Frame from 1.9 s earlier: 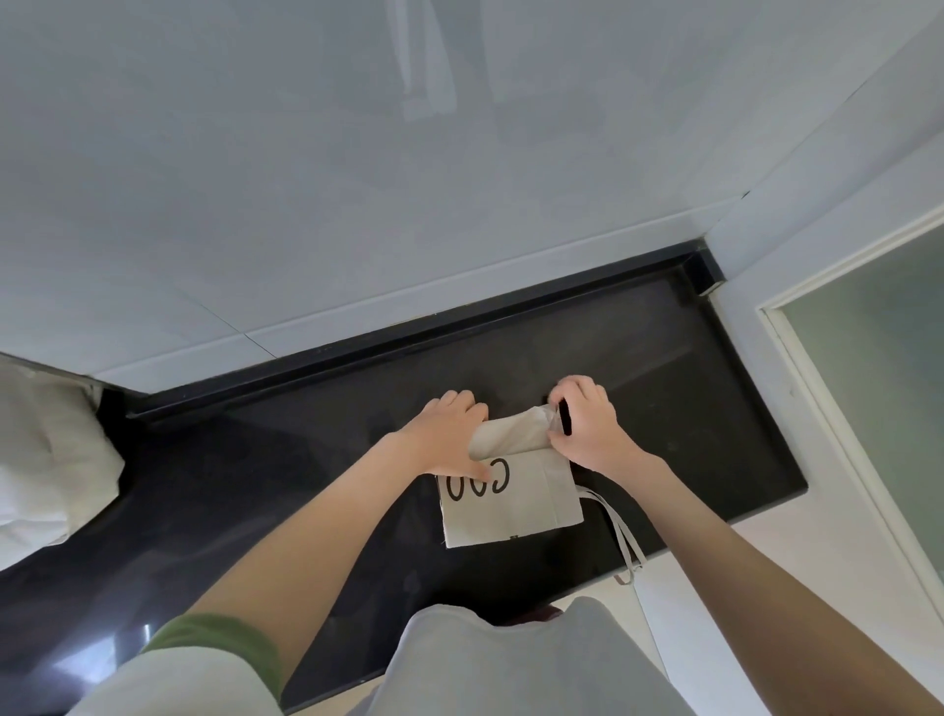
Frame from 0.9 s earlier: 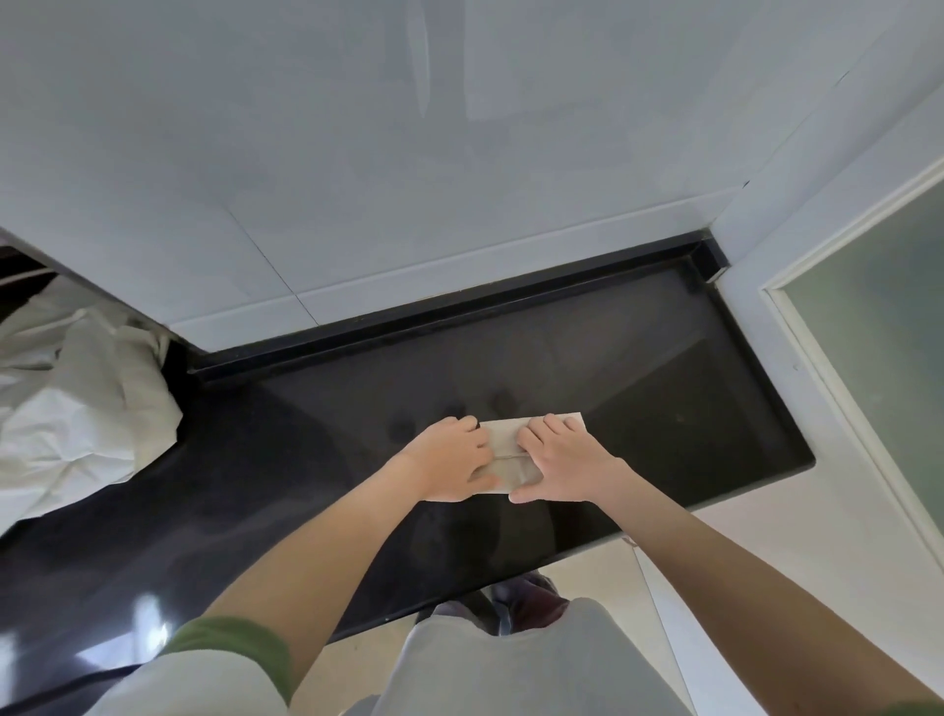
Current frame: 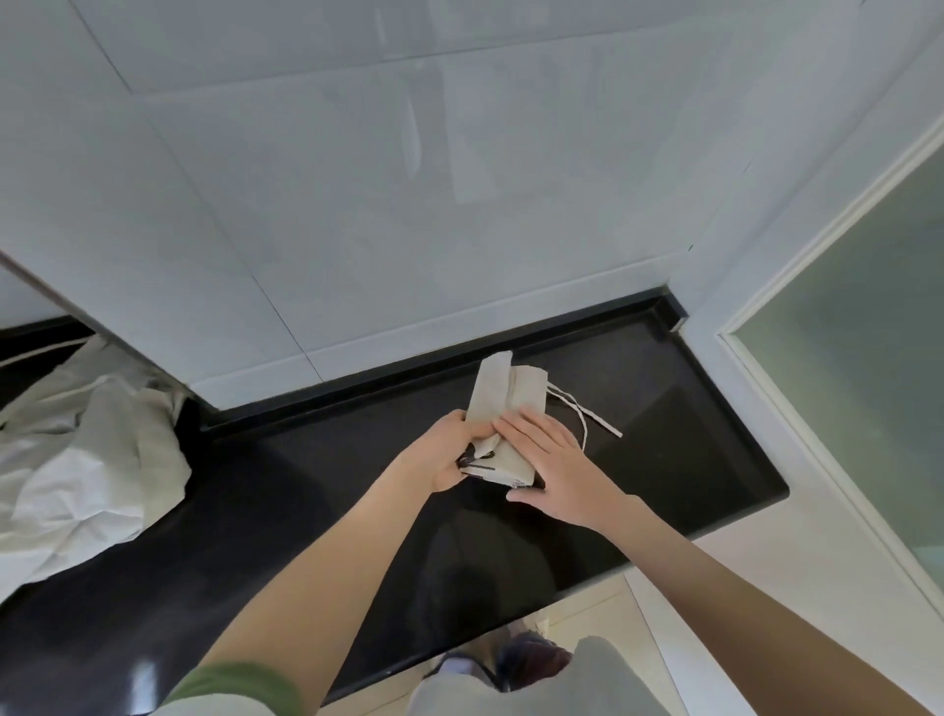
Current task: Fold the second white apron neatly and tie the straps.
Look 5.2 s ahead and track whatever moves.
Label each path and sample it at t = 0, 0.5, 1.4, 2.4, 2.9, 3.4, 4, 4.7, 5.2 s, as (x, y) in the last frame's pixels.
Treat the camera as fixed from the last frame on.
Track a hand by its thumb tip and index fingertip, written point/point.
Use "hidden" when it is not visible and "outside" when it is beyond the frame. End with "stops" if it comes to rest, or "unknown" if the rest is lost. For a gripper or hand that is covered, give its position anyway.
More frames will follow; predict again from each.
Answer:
off-white apron with black print: (504, 413) (465, 390) (453, 397) (453, 390) (464, 390) (463, 398) (470, 396) (460, 457) (440, 390)
left hand: (497, 427)/(491, 420) (462, 369)/(474, 384) (438, 385)/(443, 374) (443, 357)/(448, 356) (451, 356)/(446, 344) (443, 348)/(453, 362) (455, 356)/(455, 352) (461, 409)/(435, 436) (405, 357)/(408, 377)
right hand: (507, 494)/(496, 417) (461, 436)/(448, 400) (447, 422)/(447, 422) (447, 365)/(441, 358) (465, 358)/(474, 342) (482, 343)/(464, 337) (492, 342)/(488, 377) (468, 397)/(469, 411) (464, 394)/(467, 428)

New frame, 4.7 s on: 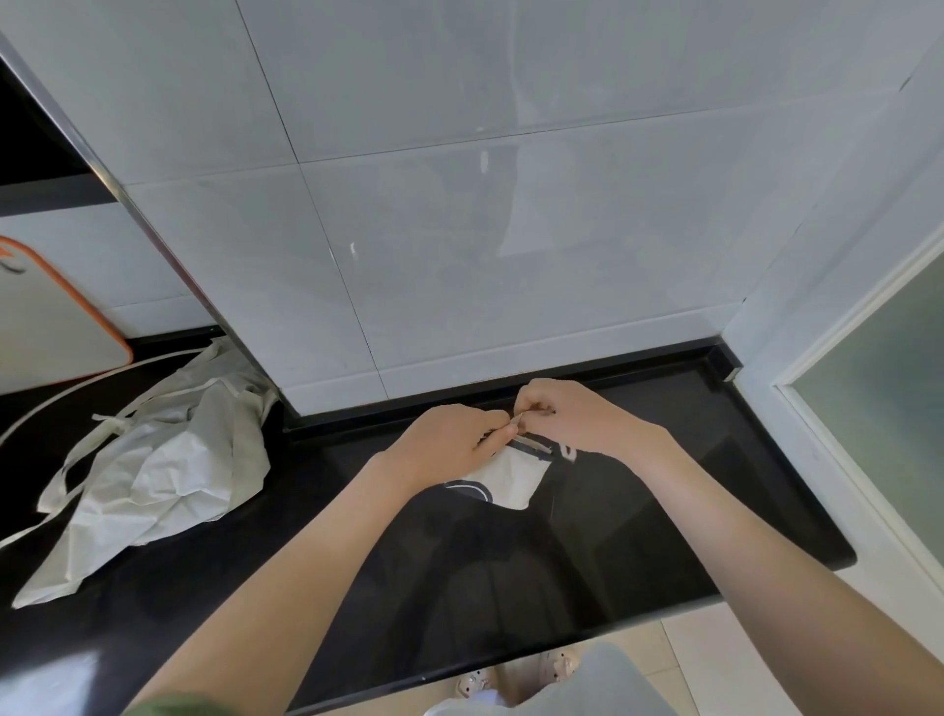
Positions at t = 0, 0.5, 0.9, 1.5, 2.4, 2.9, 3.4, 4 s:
off-white apron with black print: (509, 468) (495, 406) (519, 417) (523, 401) (460, 396) (415, 472) (426, 499) (433, 510)
left hand: (512, 424)/(488, 446) (466, 377)/(467, 394) (509, 387)/(500, 397) (484, 354)/(494, 387) (408, 391)/(433, 406) (371, 479)/(391, 487) (463, 500)/(463, 485) (444, 468)/(456, 484)
right hand: (520, 415)/(519, 428) (517, 410)/(517, 441) (594, 399)/(565, 384) (523, 387)/(506, 386) (497, 417)/(508, 444) (439, 476)/(438, 496) (460, 504)/(470, 514) (495, 499)/(504, 517)

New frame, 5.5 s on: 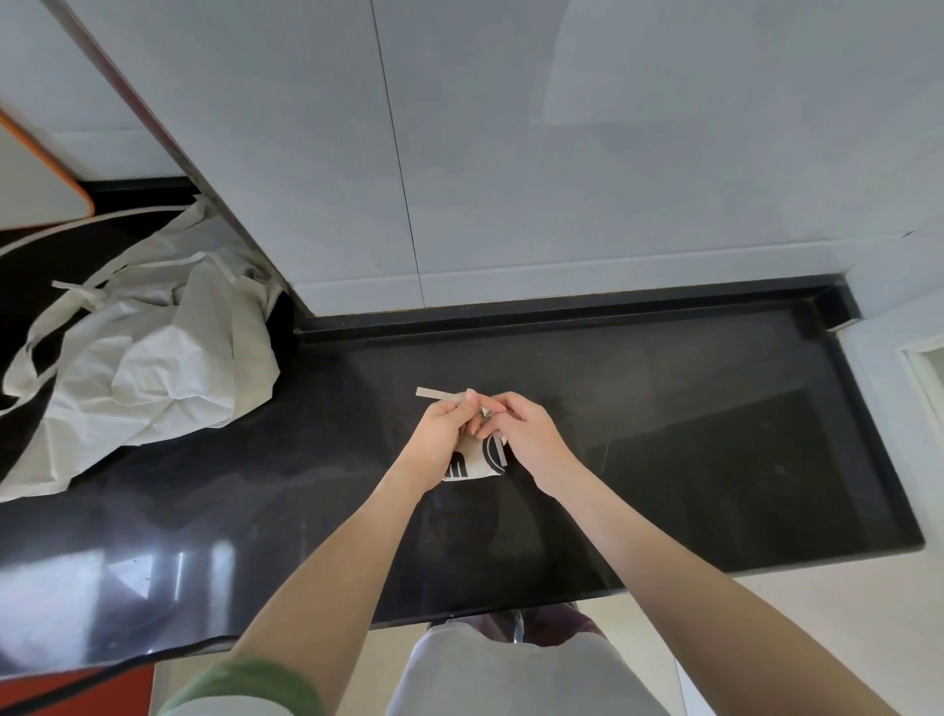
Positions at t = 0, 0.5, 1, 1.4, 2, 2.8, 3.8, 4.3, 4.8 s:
off-white apron with black print: (475, 450) (475, 450) (484, 445) (490, 434) (498, 460) (509, 451) (495, 455) (497, 456) (495, 464)
left hand: (479, 388)/(478, 435) (475, 397)/(496, 427) (471, 390)/(497, 422) (440, 389)/(459, 426) (477, 385)/(513, 408) (509, 419)/(512, 388) (496, 422)/(510, 441) (501, 422)/(501, 452) (520, 439)/(532, 448)
right hand: (491, 413)/(481, 414) (507, 394)/(510, 371) (515, 392)/(508, 401) (528, 386)/(529, 389) (486, 433)/(492, 433) (523, 417)/(511, 428) (530, 440)/(527, 447) (549, 439)/(544, 456) (518, 441)/(504, 437)

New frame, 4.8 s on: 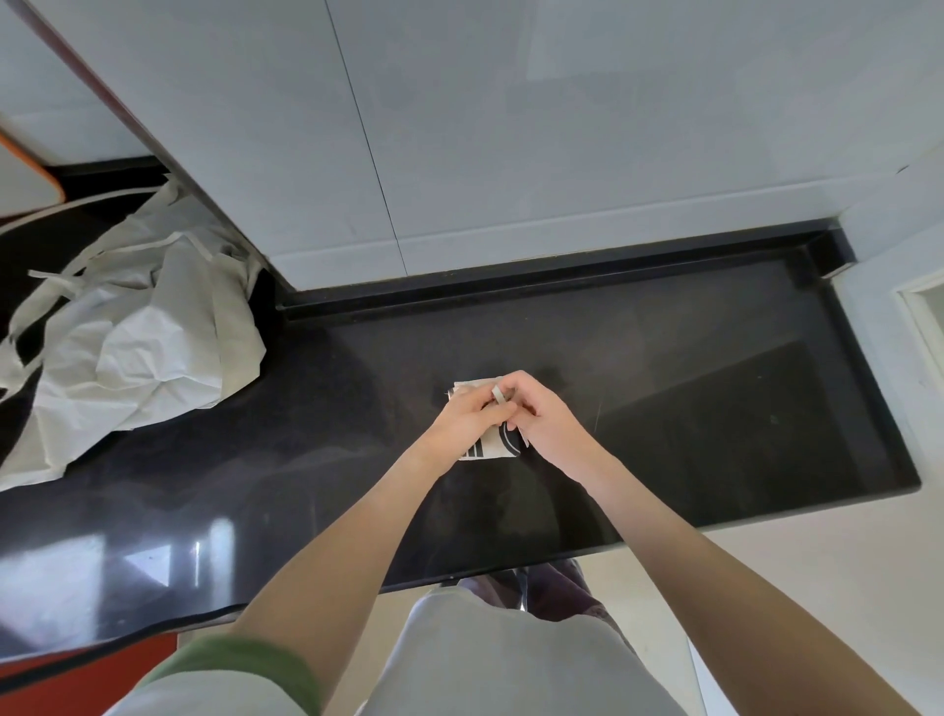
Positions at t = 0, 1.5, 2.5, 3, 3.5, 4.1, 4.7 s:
off-white apron with black print: (487, 428) (493, 423) (500, 422) (503, 419) (502, 418) (507, 408) (511, 381)
left hand: (510, 402)/(523, 410) (501, 411)/(504, 411) (465, 423)/(454, 435) (505, 394)/(499, 390) (508, 389)/(512, 391) (493, 401)/(496, 402) (520, 340)/(516, 337)
right hand: (508, 404)/(494, 401) (515, 404)/(513, 417) (520, 393)/(513, 413) (517, 390)/(514, 407) (523, 404)/(519, 410) (536, 386)/(532, 394) (534, 346)/(521, 351)

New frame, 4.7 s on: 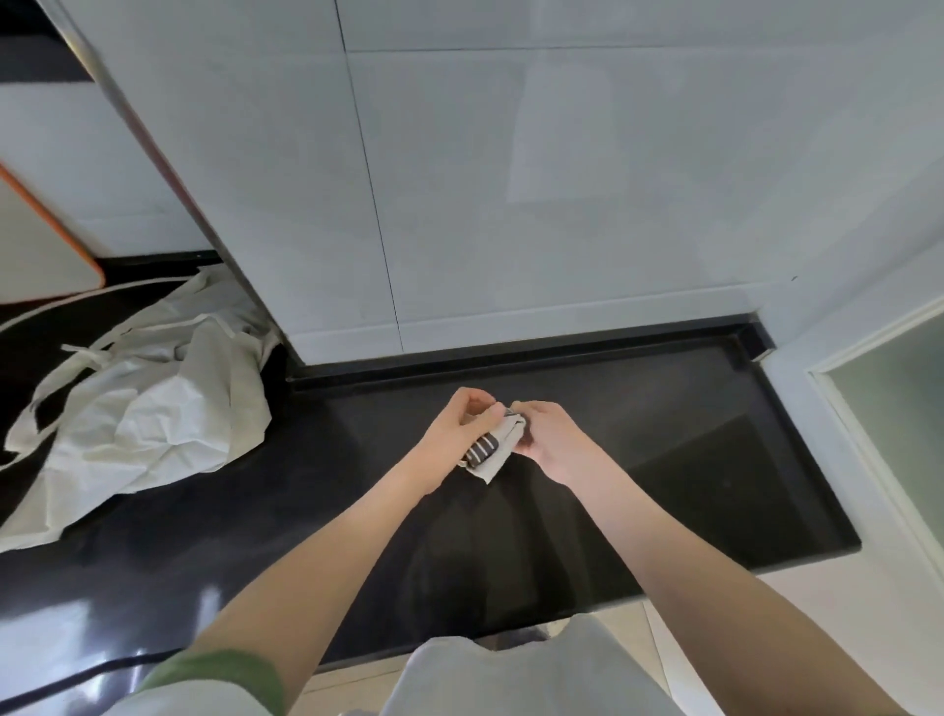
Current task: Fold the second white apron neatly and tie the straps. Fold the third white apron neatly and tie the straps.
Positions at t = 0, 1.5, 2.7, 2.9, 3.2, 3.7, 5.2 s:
off-white apron with black print: (493, 443) (770, 107) hidden hidden hidden hidden hidden
left hand: (500, 406)/(497, 404) (787, 7)/outside unknown
right hand: (512, 412)/(501, 416) (772, 82)/(733, 98) unknown

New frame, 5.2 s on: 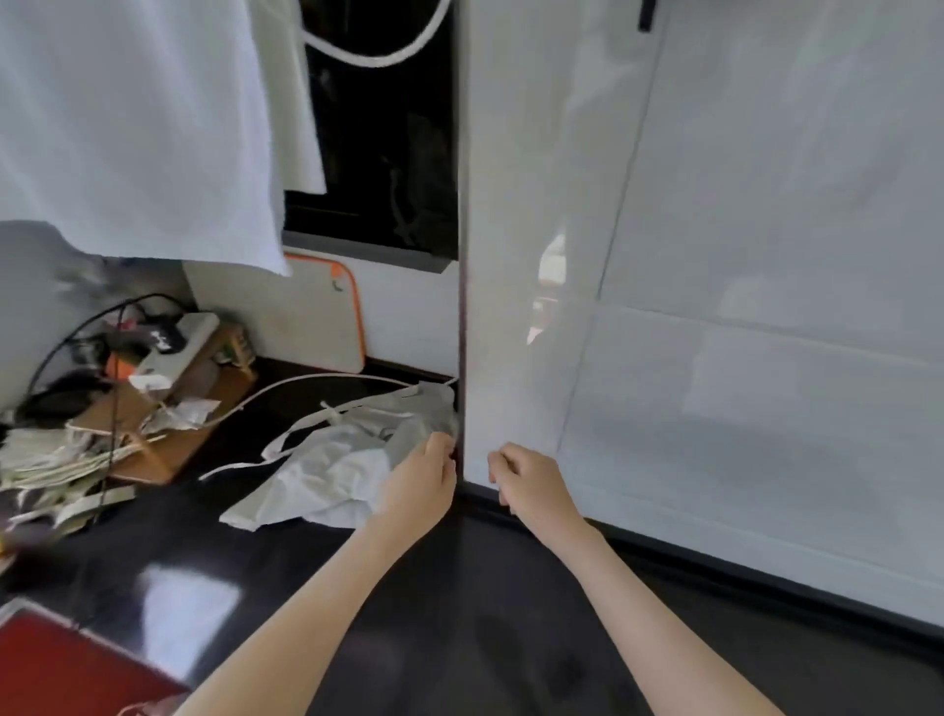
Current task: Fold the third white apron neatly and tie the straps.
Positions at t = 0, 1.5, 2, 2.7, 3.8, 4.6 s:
plain white apron with straps: (347, 465) outside outside outside outside outside
left hand: (449, 451)/(448, 441) (657, 667)/(639, 662) outside outside outside outside
right hand: (493, 455)/(498, 483) (729, 712)/(763, 645) outside outside outside outside

